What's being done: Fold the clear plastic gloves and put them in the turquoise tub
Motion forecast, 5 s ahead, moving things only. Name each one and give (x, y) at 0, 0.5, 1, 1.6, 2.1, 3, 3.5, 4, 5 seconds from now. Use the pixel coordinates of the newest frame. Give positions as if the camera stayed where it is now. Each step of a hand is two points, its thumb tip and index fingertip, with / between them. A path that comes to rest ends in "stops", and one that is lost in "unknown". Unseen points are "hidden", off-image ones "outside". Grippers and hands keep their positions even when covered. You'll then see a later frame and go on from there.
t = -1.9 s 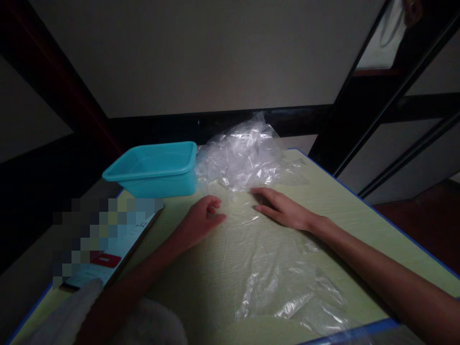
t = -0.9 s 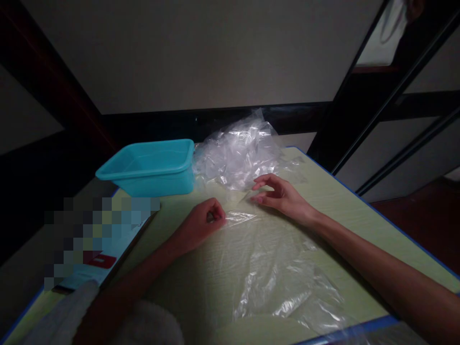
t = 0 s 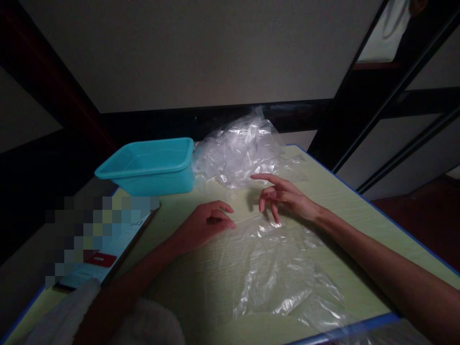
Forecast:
clear plastic glove: (272, 266) (271, 266) (270, 267) (271, 270) (262, 253) (256, 238) (255, 239) (260, 235) (263, 238)
left hand: (233, 223)/(233, 217) (227, 217)/(227, 220) (217, 227)/(211, 229) (216, 242)/(217, 230) (222, 223)/(217, 228) (217, 214)/(221, 214) (238, 246)/(246, 218) stops
right hand: (267, 198)/(250, 179) (252, 210)/(242, 205) (255, 212)/(254, 209) (254, 220)/(258, 219) (257, 207)/(262, 205) (295, 247)/(282, 231) (294, 257)/(255, 231) (324, 208)/(296, 199) (291, 215)/(274, 200)

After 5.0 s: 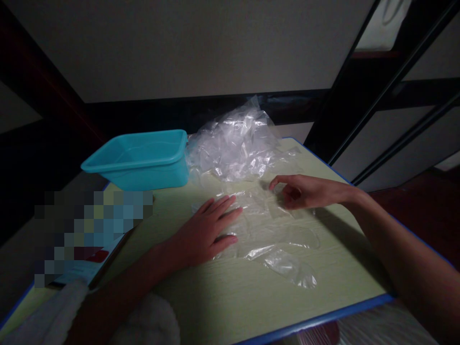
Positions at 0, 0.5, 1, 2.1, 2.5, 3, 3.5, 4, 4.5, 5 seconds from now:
clear plastic glove: (259, 230) (258, 230) (254, 226) (253, 223) (253, 223) (250, 222) (255, 223) (256, 220) (258, 233) (258, 236)
left hand: (234, 237)/(243, 212) (234, 237)/(244, 210) (237, 231)/(247, 235) (248, 277)/(267, 266) (246, 274)/(265, 266) (250, 270)/(261, 256) (252, 277)/(262, 263) (254, 279)/(270, 255) (230, 222)/(239, 212) (233, 235)/(245, 232)
right hand: (286, 207)/(270, 192) (299, 202)/(287, 197) (307, 271)/(306, 282) (276, 236)/(261, 223) (275, 222)/(256, 215) (268, 232)/(259, 234) (272, 215)/(266, 217) (273, 191)/(271, 193) (272, 201)/(272, 204) (274, 200)/(265, 204)

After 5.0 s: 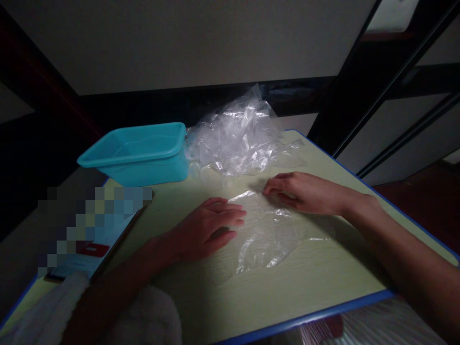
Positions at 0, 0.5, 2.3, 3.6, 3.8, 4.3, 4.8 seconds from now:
clear plastic glove: (260, 230) (278, 255) (260, 246) (261, 248) (262, 249) (260, 249) (262, 244)
left hand: (234, 230)/(246, 227) (269, 294)/(278, 268) (228, 238)/(243, 237) (231, 248)/(238, 253) (230, 246)/(238, 251) (229, 246)/(239, 250) (228, 241)/(236, 247)
right hand: (276, 194)/(266, 198) (265, 208)/(244, 207) (270, 320)/(277, 326) (312, 265)/(284, 225) (305, 246)/(279, 226) (286, 228)/(287, 238) (284, 218)/(289, 225)

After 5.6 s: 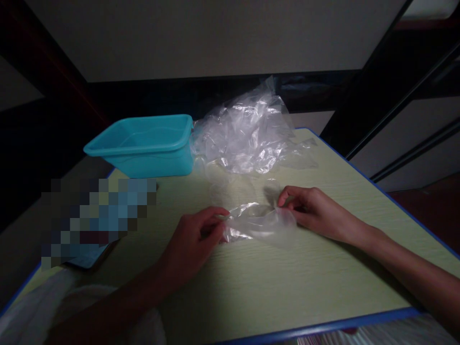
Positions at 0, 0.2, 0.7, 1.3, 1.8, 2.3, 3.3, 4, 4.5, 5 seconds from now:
clear plastic glove: (255, 220) (253, 213) (251, 210) (250, 211) (250, 209) (251, 210) (250, 211) (256, 206) (254, 207) (257, 210)
left hand: (226, 225)/(231, 219) (225, 221)/(228, 214) (225, 229)/(213, 197) (225, 239)/(221, 194) (224, 227)/(227, 198) (223, 234)/(235, 217) (231, 248)/(242, 221) (241, 291)/(256, 237) (239, 288)/(256, 237) (237, 297)/(257, 241)
right hand: (278, 211)/(281, 213) (279, 211)/(280, 209) (279, 210)/(275, 199) (278, 210)/(273, 198) (277, 215)/(271, 198) (278, 214)/(270, 198) (279, 216)/(270, 197) (280, 211)/(277, 202) (283, 222)/(279, 200) (286, 210)/(281, 196)

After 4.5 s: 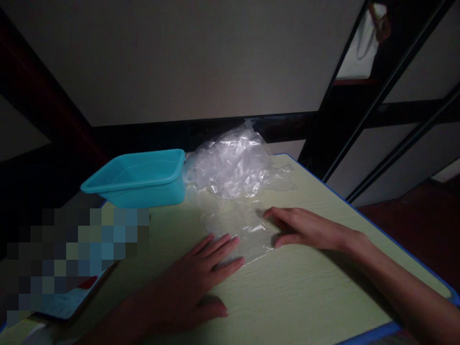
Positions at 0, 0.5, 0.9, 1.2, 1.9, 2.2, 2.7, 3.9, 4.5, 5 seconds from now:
clear plastic glove: (243, 232) (245, 235) (250, 248) (250, 248) (250, 249) (250, 247) (247, 250) (247, 250) (244, 250) (248, 253)
left hand: (231, 323)/(246, 263) (229, 333)/(247, 268) outside/(253, 284) (235, 319)/(254, 290) (231, 311)/(251, 289) (228, 304)/(248, 277) (228, 301)/(234, 284) (229, 300)/(233, 286) (235, 315)/(245, 304) (221, 300)/(223, 313)
right hand: (270, 245)/(266, 223) (271, 233)/(267, 219) (276, 223)/(261, 222) (276, 223)/(258, 219) (275, 222)/(257, 213) (270, 226)/(254, 217) (268, 253)/(254, 242) (298, 271)/(291, 282) (294, 284)/(277, 293) (313, 277)/(301, 288)

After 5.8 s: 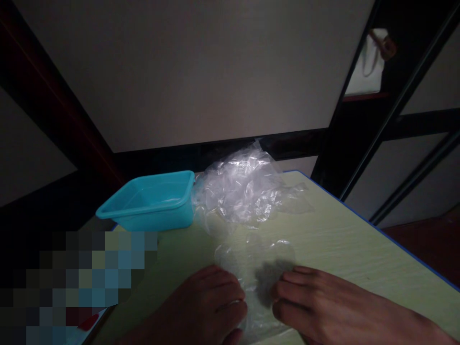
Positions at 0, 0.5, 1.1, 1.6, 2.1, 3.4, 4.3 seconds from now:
clear plastic glove: (257, 289) (257, 285) (255, 279) (256, 277) (260, 284) (246, 321) (242, 322)
left hand: (246, 326)/(248, 319) (239, 317)/(250, 312) (247, 330)/(245, 306) (236, 311)/(242, 305) (216, 304)/(222, 297) (215, 284)/(212, 260) (219, 265)/(213, 242)
right hand: (290, 324)/(285, 326) (295, 320)/(294, 320) (292, 292)/(298, 307) (293, 276)/(285, 279) (306, 266)/(304, 272) (311, 337)/outside (273, 298)/(262, 297)

